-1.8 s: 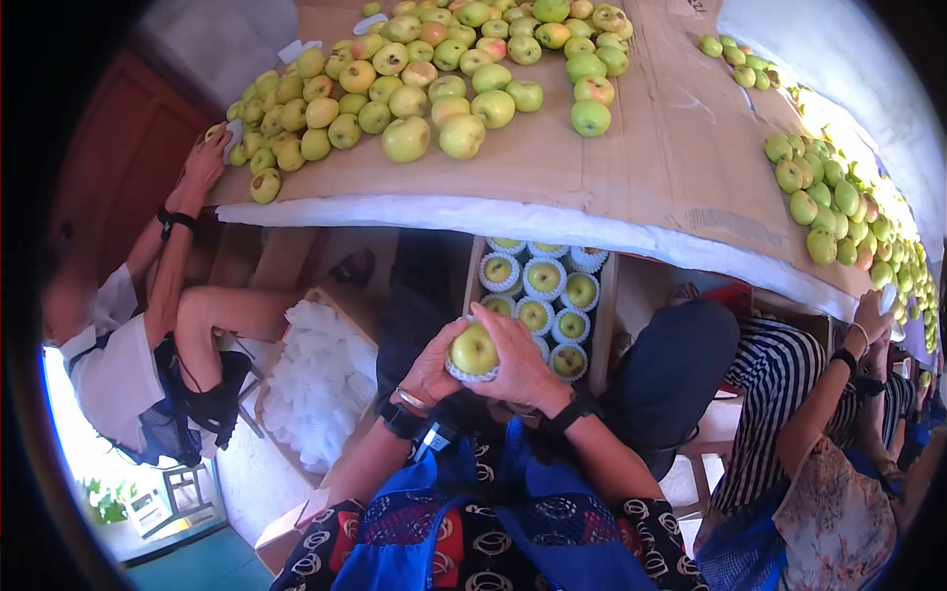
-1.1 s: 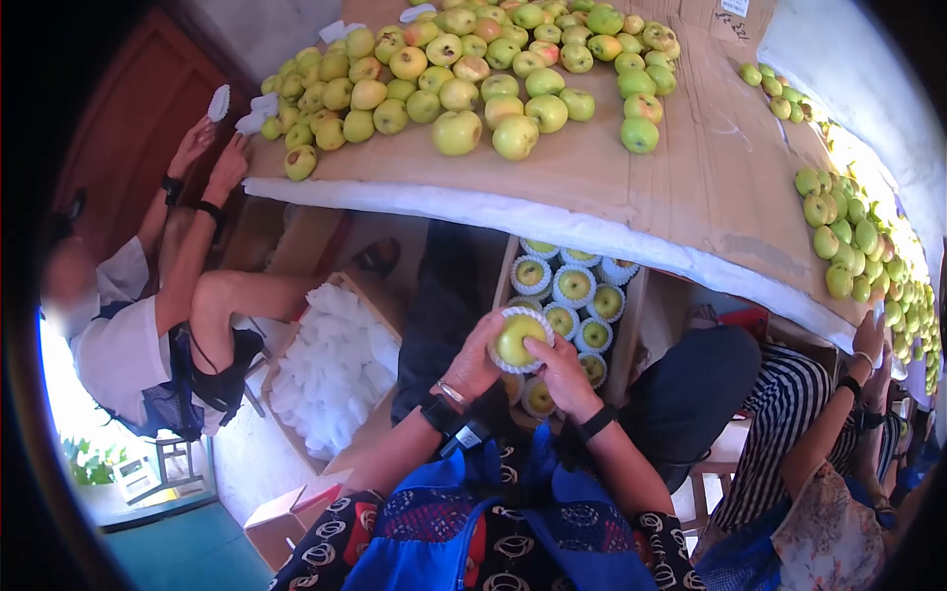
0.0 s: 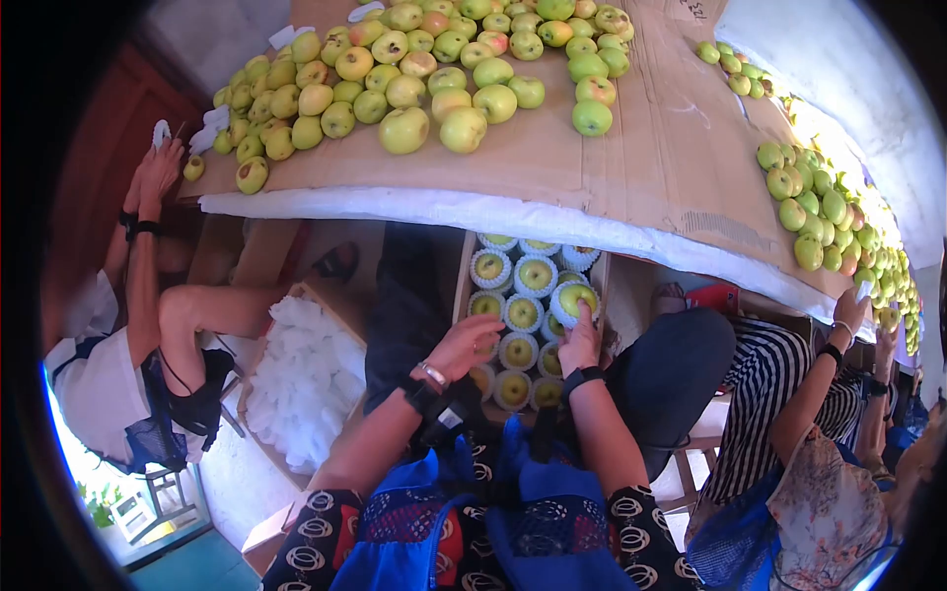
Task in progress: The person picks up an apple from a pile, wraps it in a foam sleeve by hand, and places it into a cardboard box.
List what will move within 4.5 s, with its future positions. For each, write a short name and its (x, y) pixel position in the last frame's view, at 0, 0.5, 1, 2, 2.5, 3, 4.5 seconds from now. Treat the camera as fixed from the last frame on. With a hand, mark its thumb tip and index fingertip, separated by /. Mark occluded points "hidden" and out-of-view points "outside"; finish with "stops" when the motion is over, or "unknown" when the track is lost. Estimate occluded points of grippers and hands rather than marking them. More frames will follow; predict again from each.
green apple in white foam sleeve: (576, 303) (578, 292) (576, 281) (576, 284) (576, 275) (577, 277) (575, 283)
left hand: (490, 322)/(495, 315) (545, 307)/(546, 283) (537, 304)/(534, 276) (545, 316)/(544, 284) (559, 322)/(561, 291) (562, 317)/(558, 290) (319, 371)/(314, 361)
right hand: (583, 300)/(577, 306) (572, 294)/(585, 295) (575, 285)/(580, 284) (572, 295)/(572, 295) (577, 295)/(583, 287) (572, 295)/(576, 288) (463, 355)/(459, 350)

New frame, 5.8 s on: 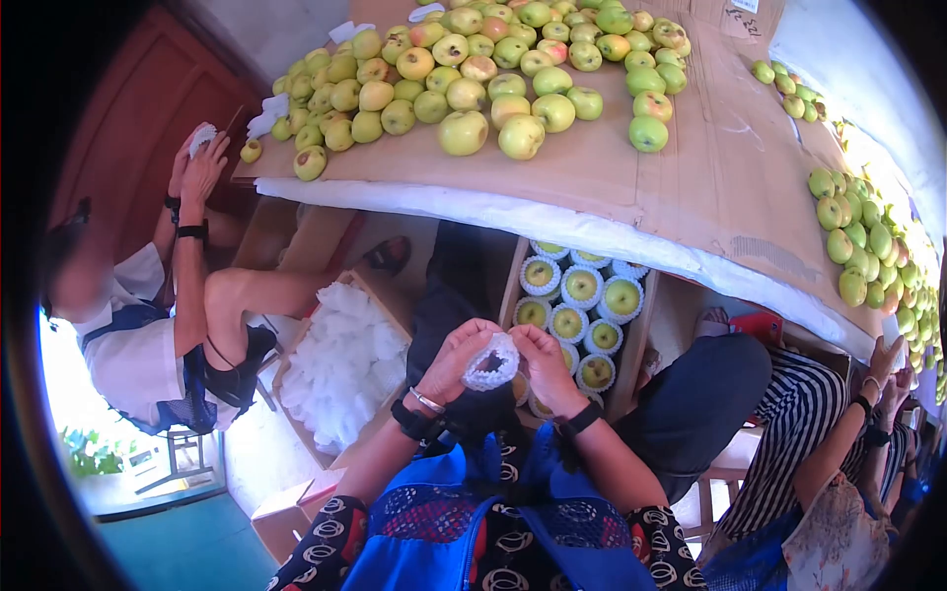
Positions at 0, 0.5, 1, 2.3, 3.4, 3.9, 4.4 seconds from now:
yellow-green apple: (521, 136) (521, 136) (521, 136) (521, 136) (524, 136) (582, 252) (587, 309)
white foam net sleeve: (491, 362) (496, 357) (499, 349) (515, 365) (456, 335) (472, 315) (486, 311)
left hand: (491, 333)/(498, 331) (492, 334)/(497, 343) (474, 320)/(483, 303) (491, 324)/(519, 332) (432, 318)/(434, 322) (443, 285)/(448, 288) (451, 279)/(460, 280)
right hand: (514, 335)/(507, 337) (516, 332)/(510, 332) (514, 349)/(504, 352) (532, 319)/(522, 306) (504, 160)/(535, 118) (580, 293)/(602, 211) (606, 334)/(587, 278)

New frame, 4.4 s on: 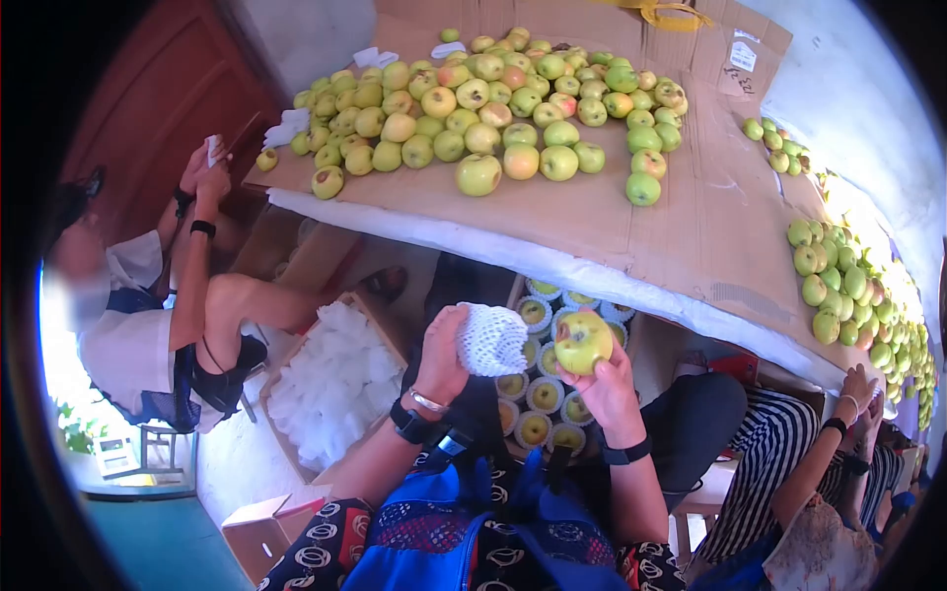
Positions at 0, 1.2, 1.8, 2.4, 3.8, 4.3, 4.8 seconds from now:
yellow-green apple: (583, 341) (555, 357) (524, 374) (518, 373) (511, 334) (541, 338) (553, 352)
white foam net sleeve: (491, 340) (530, 356) (508, 340) (505, 360) (507, 333) (541, 336) (546, 349)
left hand: (462, 308)/(470, 310) (522, 356)/(526, 349) (514, 350)/(514, 344) (507, 395)/(503, 378) (499, 354)/(486, 322) (518, 356)/(526, 332) (537, 383)/(540, 369)
right hand: (601, 361)/(585, 314) (573, 362)/(555, 343) (514, 396)/(544, 351) (511, 381)/(536, 356) (515, 384)/(532, 358) (531, 366)/(559, 340) (535, 364)/(560, 334)

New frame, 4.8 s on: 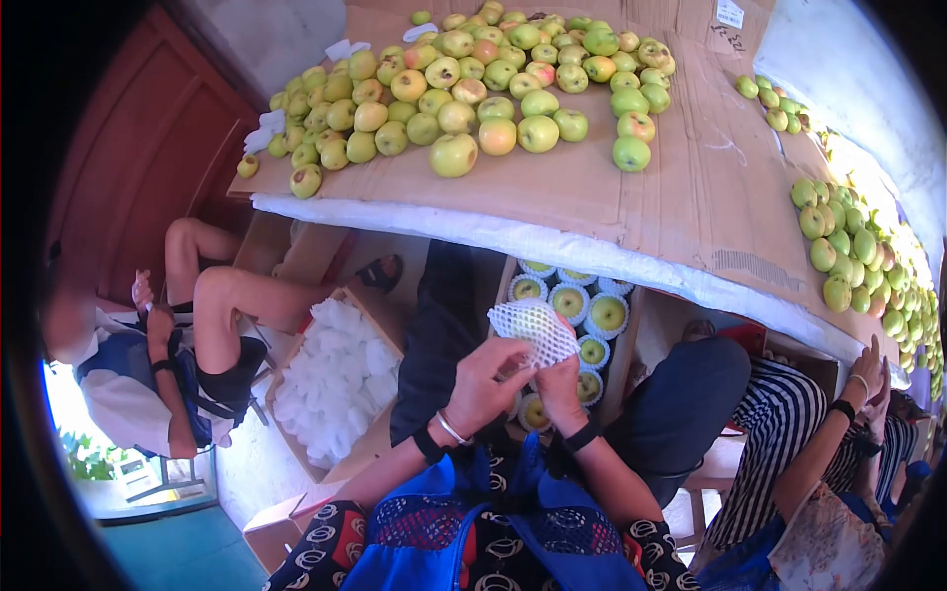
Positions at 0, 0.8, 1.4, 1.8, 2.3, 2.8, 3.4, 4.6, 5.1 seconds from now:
yellow-green apple: (543, 335) (516, 347) (482, 340) (491, 343) (505, 370) (502, 370) (496, 359) (503, 359) (481, 346)
white foam net sleeve: (534, 332) (519, 352) (482, 340) (488, 342) (505, 371) (501, 370) (493, 361) (497, 360) (479, 351)
left hand: (525, 370)/(526, 355) (492, 313)/(506, 316) (460, 310)/(488, 308) (461, 312)/(490, 314) (484, 337)/(501, 343) (483, 336)/(501, 341) (470, 331)/(497, 331) (484, 331)/(503, 334) (464, 321)/(499, 311)
right hand: (526, 349)/(551, 315) (510, 367)/(524, 331) (495, 395)/(499, 359) (503, 384)/(512, 375) (508, 390)/(526, 359) (504, 382)/(521, 352) (504, 380)/(511, 349) (495, 370)/(508, 332) (516, 357)/(522, 335)

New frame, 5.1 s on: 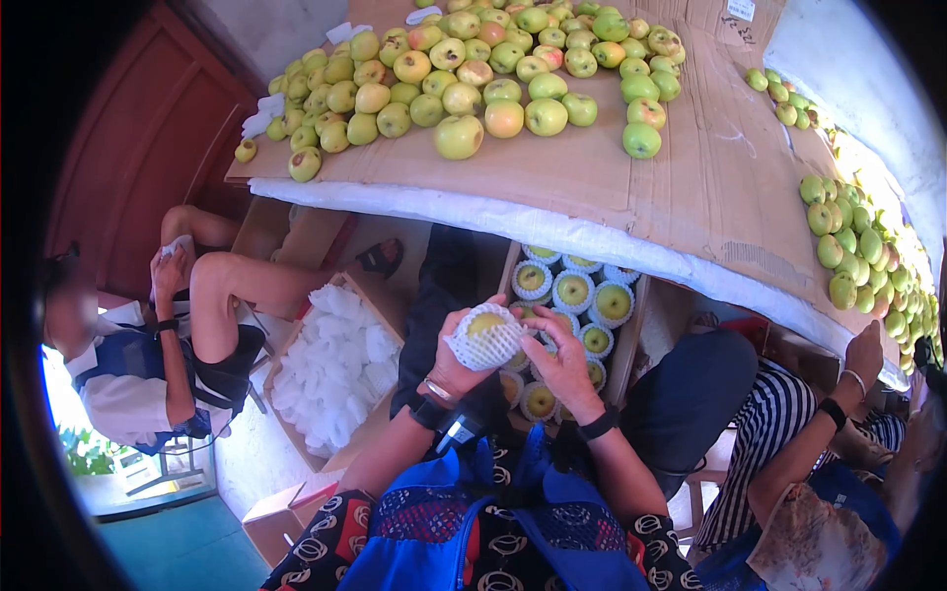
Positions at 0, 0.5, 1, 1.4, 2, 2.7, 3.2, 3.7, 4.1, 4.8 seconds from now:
yellow-green apple: (485, 334) (490, 337) (486, 329) (482, 326) (510, 344) (489, 356) (490, 346) (478, 349) (513, 335) (522, 320)
white foam net sleeve: (484, 340) (490, 342) (484, 333) (481, 330) (510, 347) (489, 356) (490, 347) (478, 349) (513, 337) (521, 320)
left hand: (469, 308)/(505, 298) (471, 312)/(492, 314) (465, 310)/(490, 307) (456, 305)/(486, 298) (490, 321)/(517, 325) (487, 347)/(497, 335) (463, 321)/(493, 322) (451, 329)/(480, 328) (479, 320)/(510, 332) (498, 320)/(511, 328)
right hand: (522, 346)/(528, 323) (507, 365)/(514, 337) (510, 360)/(518, 351) (498, 371)/(531, 322) (493, 371)/(531, 305) (476, 383)/(504, 324) (485, 377)/(519, 317) (491, 357)/(491, 350) (523, 341)/(520, 341) (526, 322)/(527, 328)

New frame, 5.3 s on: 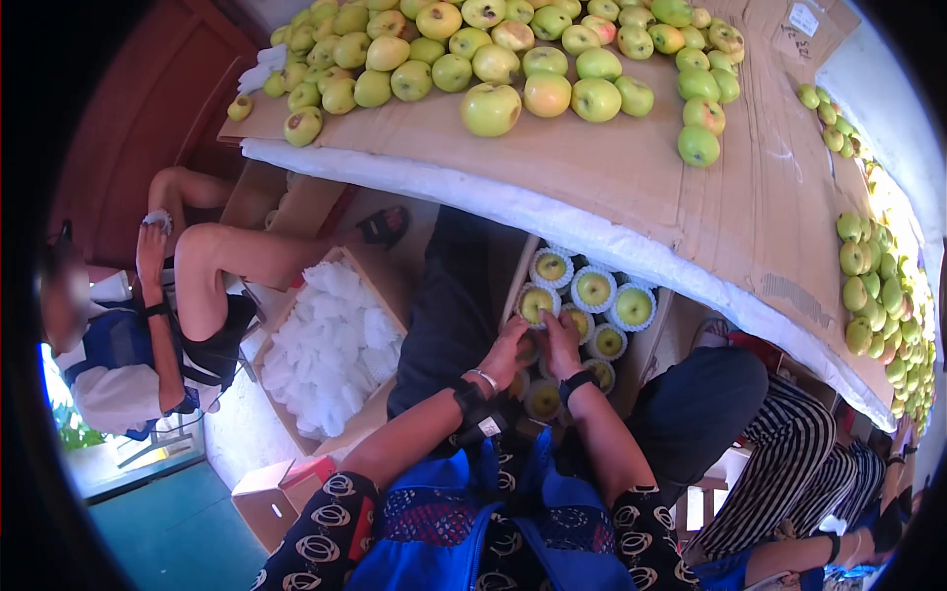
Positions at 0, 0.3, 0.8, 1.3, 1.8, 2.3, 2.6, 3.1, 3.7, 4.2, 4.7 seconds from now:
white foam net sleeve: hidden hidden hidden hidden hidden (360, 328) (373, 323) (500, 349) (501, 365) (508, 350) (490, 354)
left hand: (522, 322)/(526, 317) (531, 327)/(527, 318) (451, 316)/(470, 311) (401, 357)/(393, 324) (393, 350)/(381, 323) (358, 342)/(348, 330) (358, 329)/(359, 310) (493, 349)/(497, 323) (500, 347)/(500, 340) (489, 340)/(495, 326) (477, 325)/(489, 322)
right hand: (545, 313)/(546, 311) (542, 317)/(544, 314) (556, 336)/(564, 339) (507, 399)/(511, 396) (509, 394)/(513, 394) (508, 394)/(514, 391) (508, 395)/(513, 391) (530, 344)/(523, 336) (505, 368)/(515, 356) (533, 347)/(536, 335) (506, 369)/(519, 356)

